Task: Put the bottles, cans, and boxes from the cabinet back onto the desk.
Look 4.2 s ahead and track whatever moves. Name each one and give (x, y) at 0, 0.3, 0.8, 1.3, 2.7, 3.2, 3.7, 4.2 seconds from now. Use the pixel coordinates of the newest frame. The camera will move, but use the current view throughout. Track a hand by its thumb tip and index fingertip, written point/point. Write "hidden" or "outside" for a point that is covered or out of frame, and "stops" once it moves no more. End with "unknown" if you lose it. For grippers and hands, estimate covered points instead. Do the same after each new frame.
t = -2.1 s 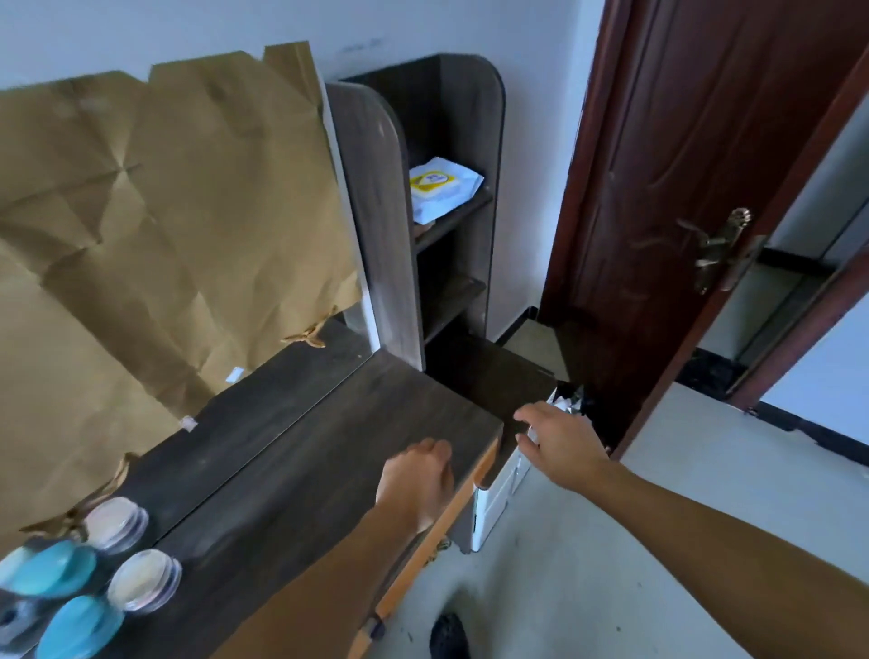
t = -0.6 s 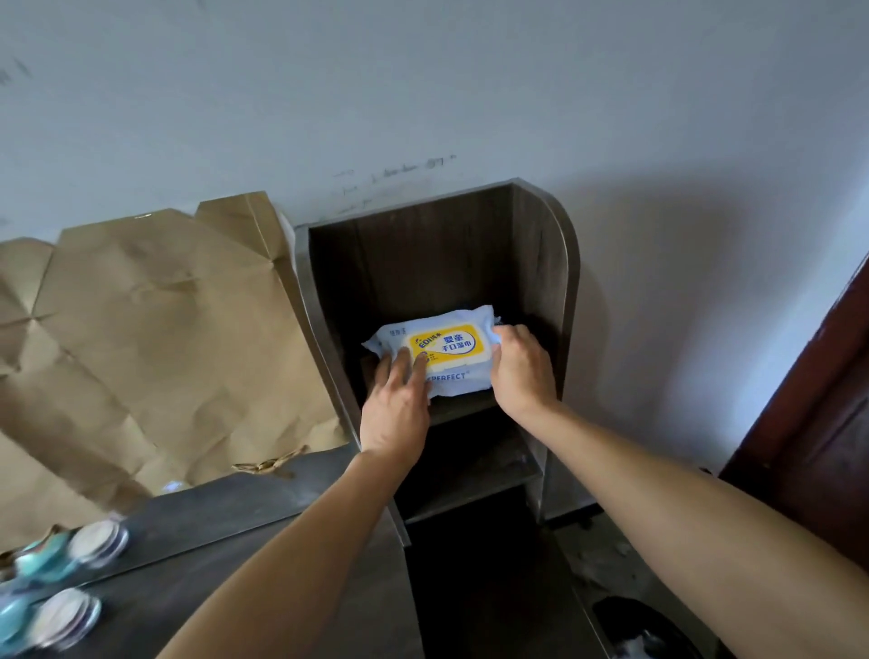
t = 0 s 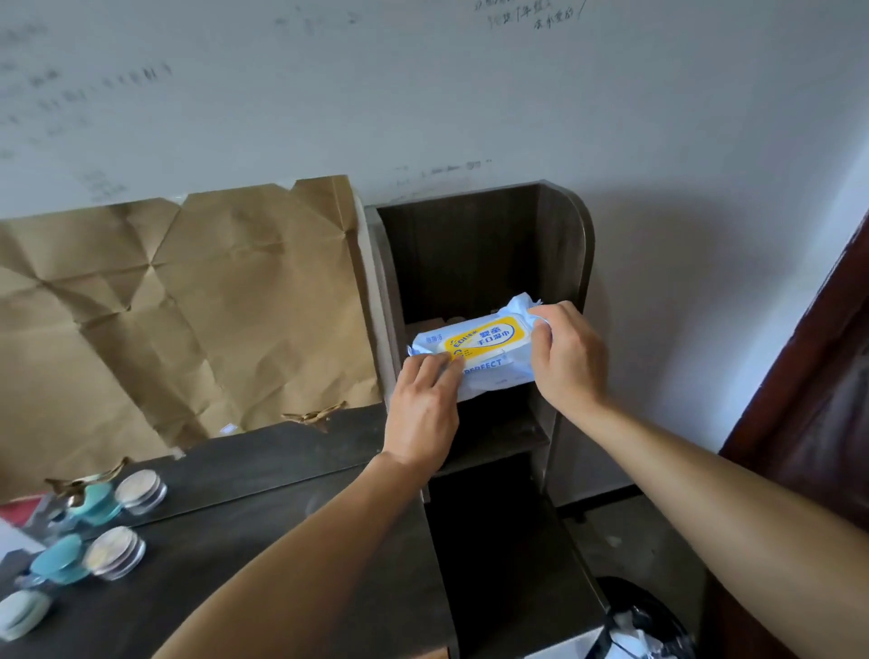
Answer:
blue wet wipes pack with yellow label: (478, 347) (360, 496) outside outside outside stops
left hand: (444, 383)/(455, 362) (325, 535)/(342, 511) outside outside (139, 656)/(130, 654) (369, 532)/(374, 530) (463, 372)/(460, 343) (467, 390)/(446, 329)
right hand: (541, 321)/(535, 315) (428, 449)/(426, 443) (143, 608)/(140, 599) (24, 629)/(23, 627) (222, 635)/(235, 617) (454, 535)/(461, 516) (531, 406)/(534, 392) (502, 343)/(497, 328)

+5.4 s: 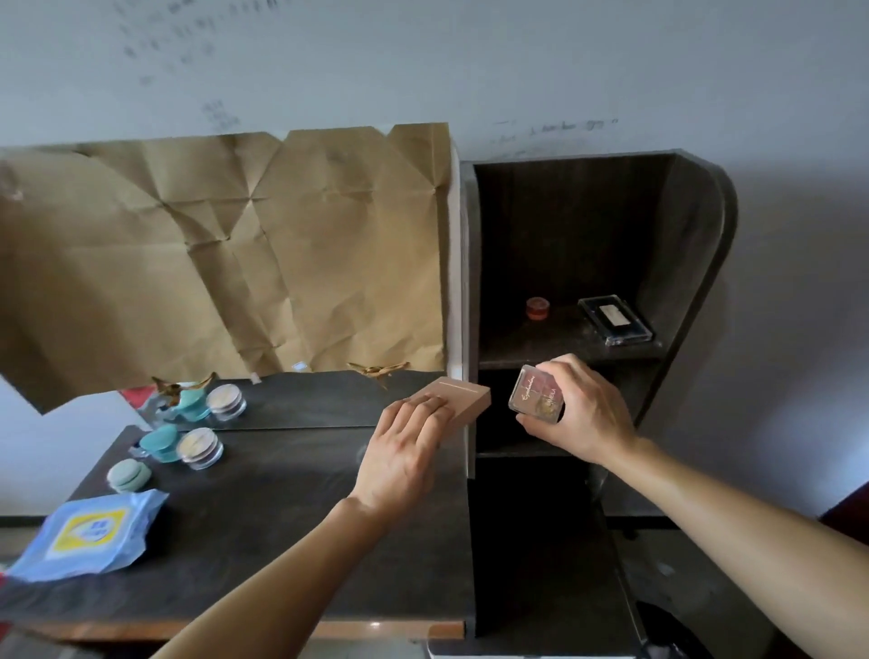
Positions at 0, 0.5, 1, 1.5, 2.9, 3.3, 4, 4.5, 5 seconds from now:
flat pink rectangular box: (452, 402) (240, 508) (197, 483) (222, 451) (231, 456) stops
small clear square makeup palette: (536, 394) (356, 494) (283, 468) (287, 461) (275, 448) stops
black case with clear lid: (615, 319) (615, 319) (615, 319) (615, 319) (615, 319) (615, 319) (607, 320) (591, 318) (561, 366)
left hand: (428, 438)/(446, 407) (218, 559)/(227, 528) (173, 532)/(181, 503) (210, 488)/(223, 460) (313, 489)/(311, 489) (440, 467)/(448, 462) (545, 324)/(551, 299) (524, 343)/(530, 322) (471, 423)/(478, 408)
right hand: (520, 425)/(537, 373) (339, 526)/(350, 470) (272, 484)/(284, 459) (274, 472)/(289, 450) (380, 486)/(391, 465) (519, 484)/(530, 461) (592, 342)/(612, 314) (581, 330)/(599, 305) (566, 392)/(568, 366)

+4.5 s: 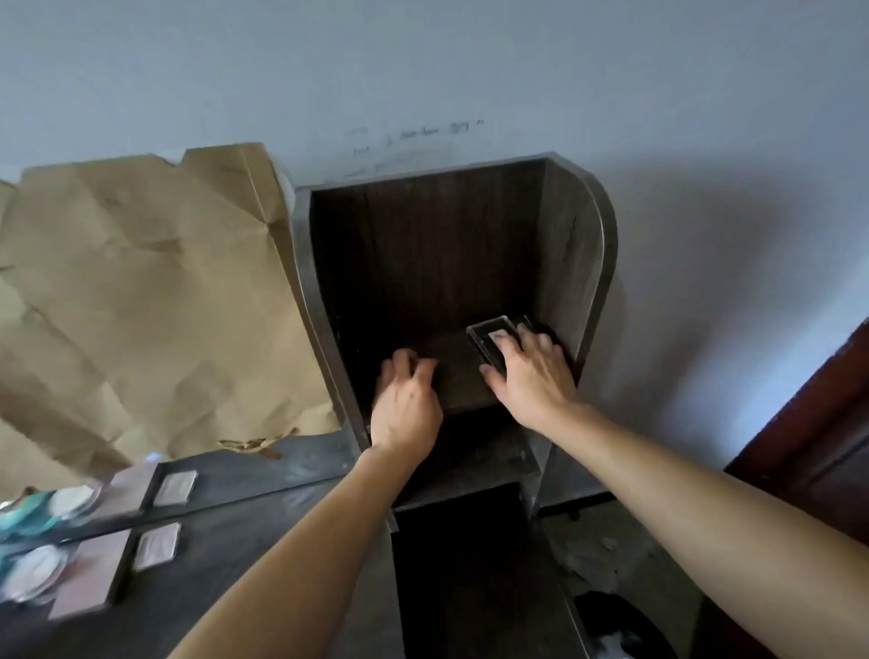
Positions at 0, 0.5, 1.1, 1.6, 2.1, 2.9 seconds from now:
black case with clear lid: (497, 342) (469, 411) (232, 642) (208, 570) (209, 544) (211, 547)
left hand: (423, 393)/(427, 365) (367, 515)/(374, 492) outside outside (122, 606)/(125, 596) (93, 634)/(96, 616)
right hand: (484, 366)/(501, 332) (474, 454)/(473, 418) outside (190, 606)/(194, 581) (183, 572)/(194, 548) (171, 577)/(194, 535)

